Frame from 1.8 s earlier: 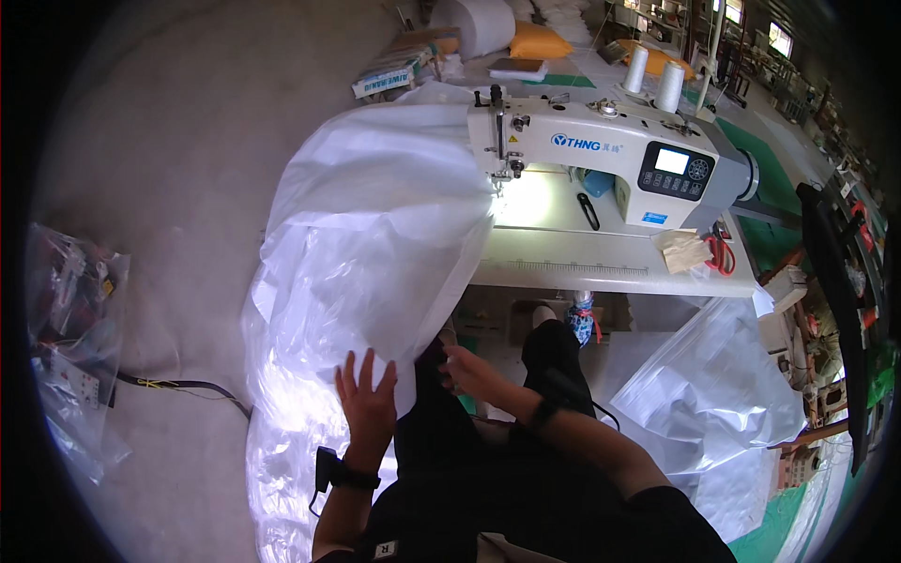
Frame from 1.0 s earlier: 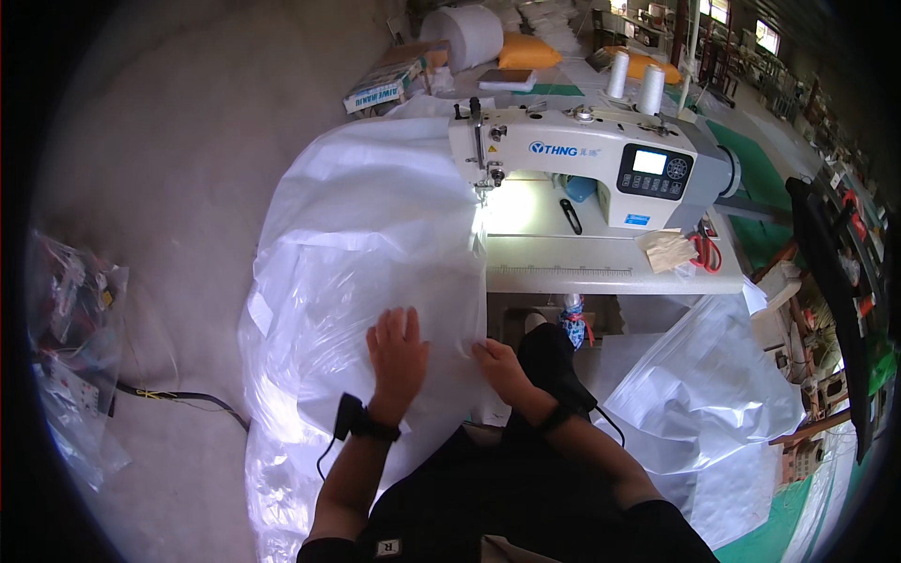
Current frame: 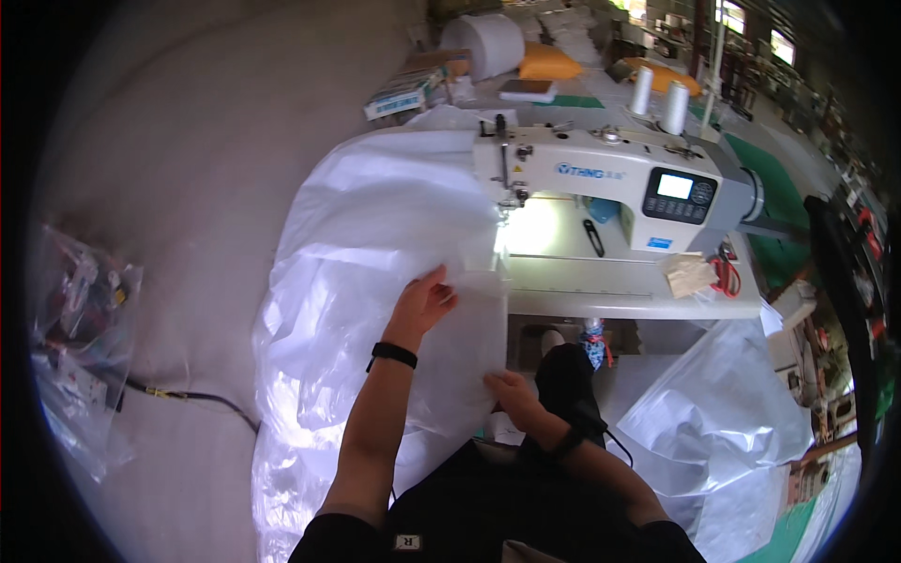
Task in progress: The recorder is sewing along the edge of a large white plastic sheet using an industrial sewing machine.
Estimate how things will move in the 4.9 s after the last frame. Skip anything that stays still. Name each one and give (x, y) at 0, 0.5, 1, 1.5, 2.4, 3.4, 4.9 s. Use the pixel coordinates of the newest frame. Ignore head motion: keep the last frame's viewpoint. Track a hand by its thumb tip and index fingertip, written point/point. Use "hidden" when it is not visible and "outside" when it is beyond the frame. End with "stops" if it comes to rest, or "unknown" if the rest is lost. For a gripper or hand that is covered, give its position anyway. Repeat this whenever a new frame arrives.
large white plastic sheet: (377, 289) (396, 269) (387, 274) (382, 279) (395, 269) (373, 260) (359, 341)
left hand: (434, 268)/(438, 278) (461, 293)/(439, 303) (497, 300)/(496, 311) (496, 306)/(498, 308) (402, 270)/(393, 252) (435, 336)/(430, 313) (467, 361)/(454, 343)
right hand: (487, 378)/(478, 380) (484, 380)/(475, 383) (481, 400)/(485, 396) (511, 276)/(520, 271) (501, 290)/(511, 263) (460, 364)/(466, 359) (496, 439)/(480, 433)

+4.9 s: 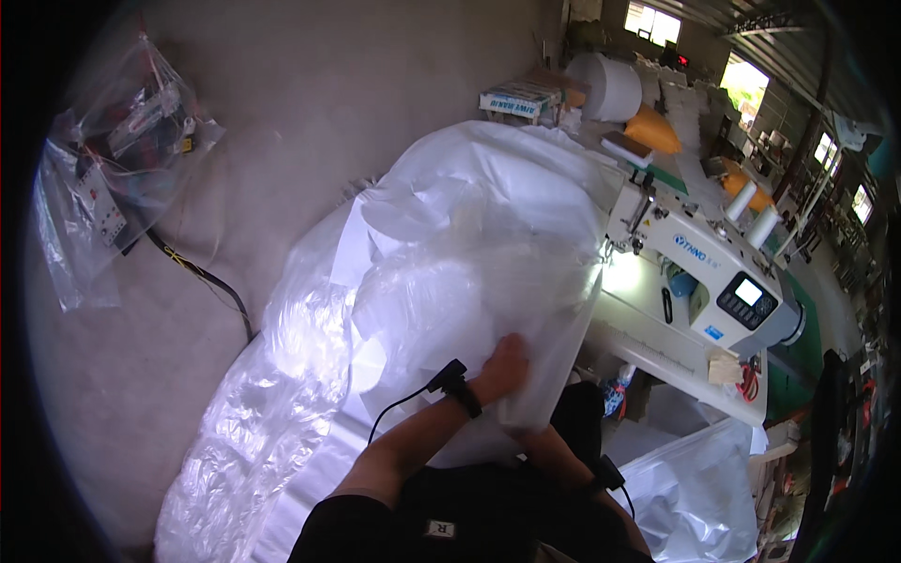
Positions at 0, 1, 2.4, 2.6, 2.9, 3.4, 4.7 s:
large white plastic sheet: (429, 303) (475, 263) (500, 260) (497, 256) (497, 256) (502, 261) (495, 256)
left hand: (520, 364)/(513, 343) (443, 269)/(430, 258) (466, 249)/(458, 225) (466, 240)/(457, 230) (471, 220)/(466, 216) (540, 361)/(538, 360) (516, 266)/(507, 243)
right hand: (519, 444)/(506, 433) (537, 407)/(541, 418) (534, 379)/(537, 375) (533, 380)/(526, 379) (542, 395)/(531, 394) (560, 386)/(540, 388) (591, 294)/(599, 296)

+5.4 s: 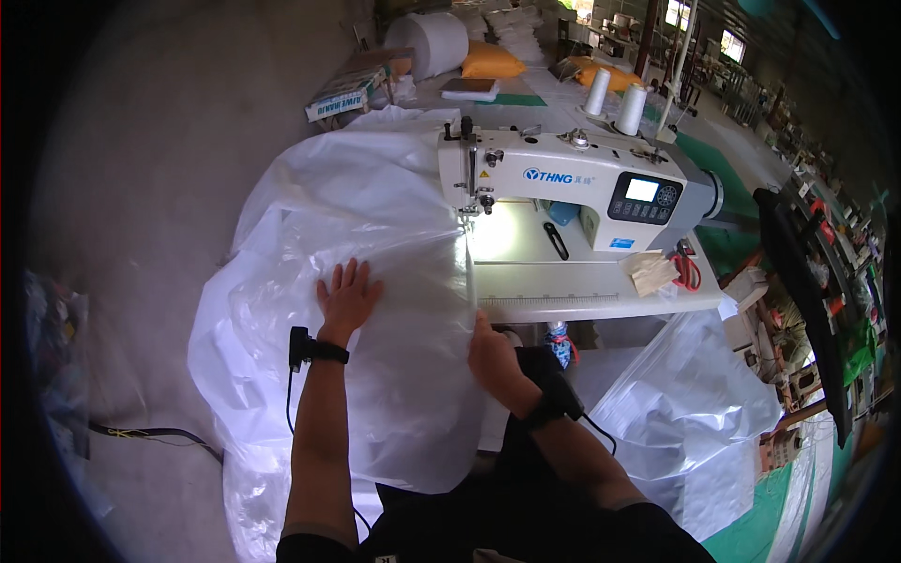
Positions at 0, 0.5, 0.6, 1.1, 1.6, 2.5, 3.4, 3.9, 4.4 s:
large white plastic sheet: (352, 296) (352, 281) (355, 274) (368, 251) (359, 241) (343, 324) (341, 304) (361, 314) (352, 337)
left hand: (378, 286)/(363, 265) (376, 278)/(363, 257) (377, 274)/(364, 252) (386, 232)/(370, 215) (383, 227)/(369, 215) (425, 451)/(410, 426) (409, 340)/(400, 326) (505, 446)/(499, 420) (450, 419)/(448, 413)
right hand: (474, 349)/(480, 326) (468, 350)/(473, 311) (475, 342)/(481, 302) (473, 293)/(475, 267) (470, 281)/(475, 268) (487, 398)/(479, 400) (488, 408)/(477, 405) (489, 414)/(477, 408) (503, 405)/(489, 398)

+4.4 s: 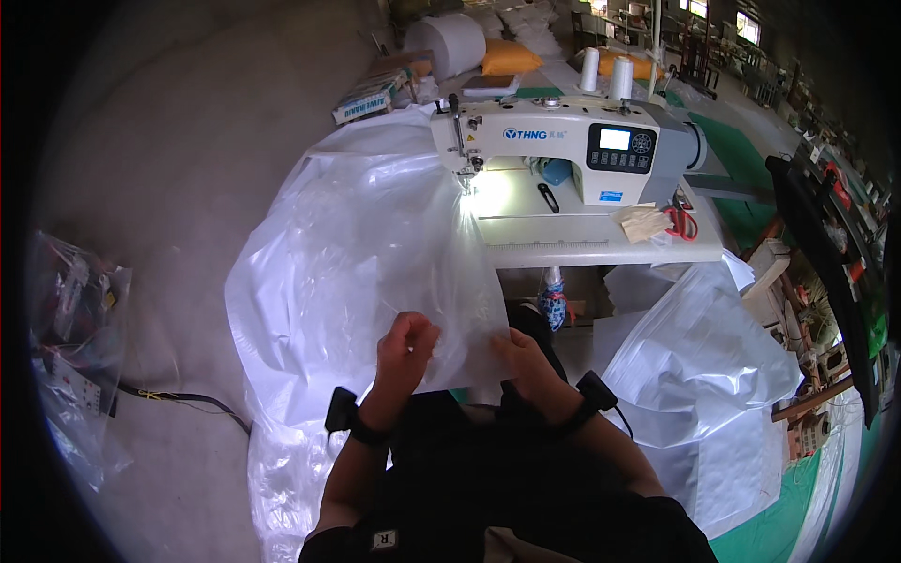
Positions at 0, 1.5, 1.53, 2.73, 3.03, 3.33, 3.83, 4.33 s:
large white plastic sheet: (359, 267) (375, 259) (374, 259) (360, 230) (357, 220) (358, 209) (356, 192) (354, 179)
left hand: (437, 339)/(438, 336) (485, 388)/(486, 381) (486, 389)/(488, 382) (311, 353)/(304, 320) (310, 314)/(297, 279) (327, 279)/(315, 252) (343, 238)/(339, 232) (345, 213)/(341, 210)
right hand: (493, 337)/(483, 333) (512, 347)/(499, 347) (514, 346)/(501, 346) (484, 367)/(476, 333) (473, 325)/(471, 296) (472, 294)/(474, 271) (476, 245)/(479, 234) (474, 224)/(473, 215)

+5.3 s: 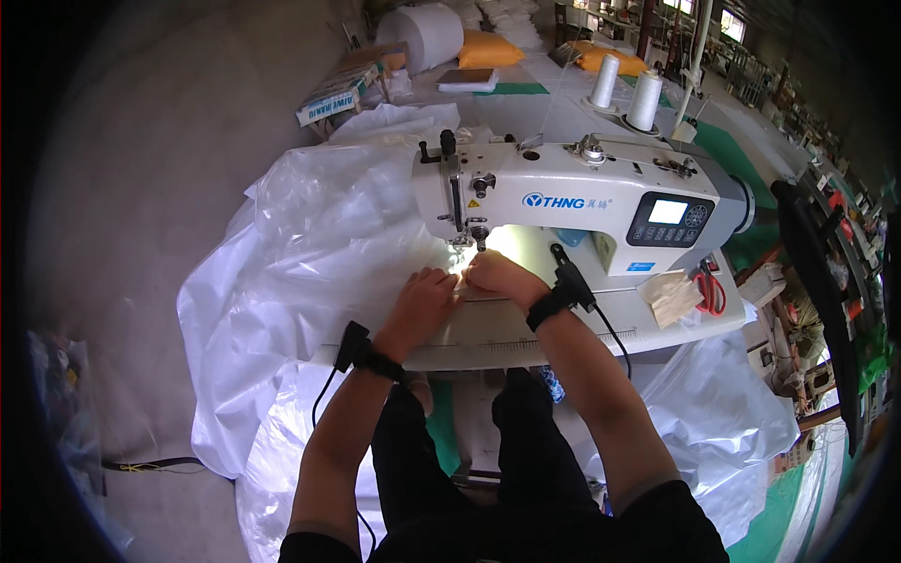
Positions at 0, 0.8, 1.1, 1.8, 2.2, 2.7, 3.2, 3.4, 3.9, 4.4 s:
large white plastic sheet: (310, 246) (311, 242) (311, 248) (309, 249) (308, 245) (303, 252) (282, 317) (296, 352) (334, 329) (317, 338)
left hand: (457, 298)/(459, 285) (449, 276)/(450, 277) (453, 291)/(463, 278) (443, 282)/(455, 266) (445, 278)/(456, 263) (376, 276)/(374, 250) (360, 397)/(355, 393) (451, 486)/(453, 467) (329, 267)/(303, 263) (220, 362)/(205, 368)
right hand: (466, 277)/(473, 278) (469, 272)/(475, 276) (466, 275)/(477, 281) (479, 286)/(477, 284) (479, 282)/(474, 278) (483, 287)/(478, 275) (409, 421)/(393, 425) (445, 438)/(435, 440) (569, 468)/(557, 458) (427, 501)/(433, 501)

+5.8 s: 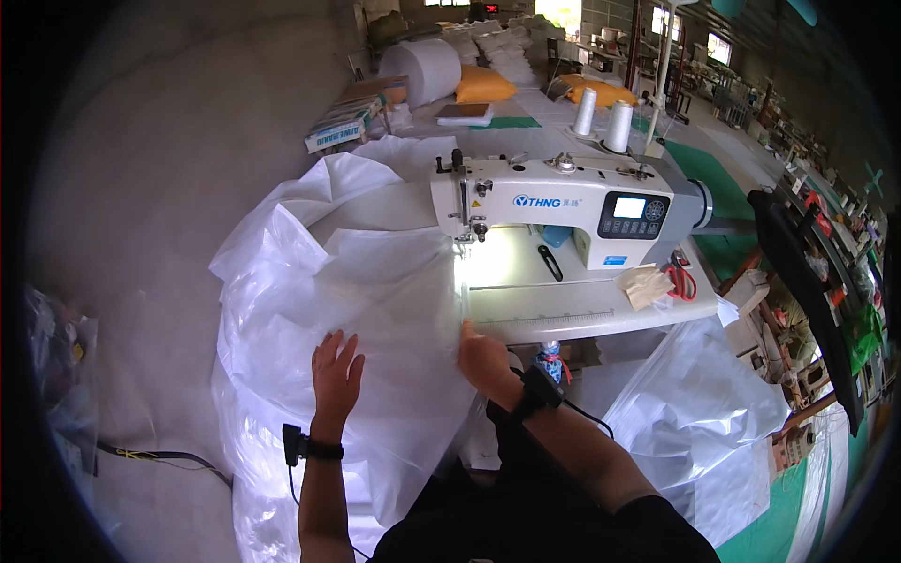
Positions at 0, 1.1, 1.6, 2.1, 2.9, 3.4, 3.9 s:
large white plastic sheet: (345, 317) (347, 293) (342, 308) (341, 317) (336, 340) (320, 357) (339, 335)
left hand: (358, 358)/(354, 340) (339, 292)/(323, 275) (251, 312)/(250, 318) (373, 308)/(352, 289) (334, 392)/(345, 400) (312, 389)/(336, 372) (236, 515)/(228, 511)
right hand: (467, 349)/(471, 321) (419, 426)/(418, 429) (414, 426)/(409, 430) (426, 370)/(421, 370) (452, 365)/(457, 352) (413, 505)/(406, 509) (465, 438)/(472, 437)

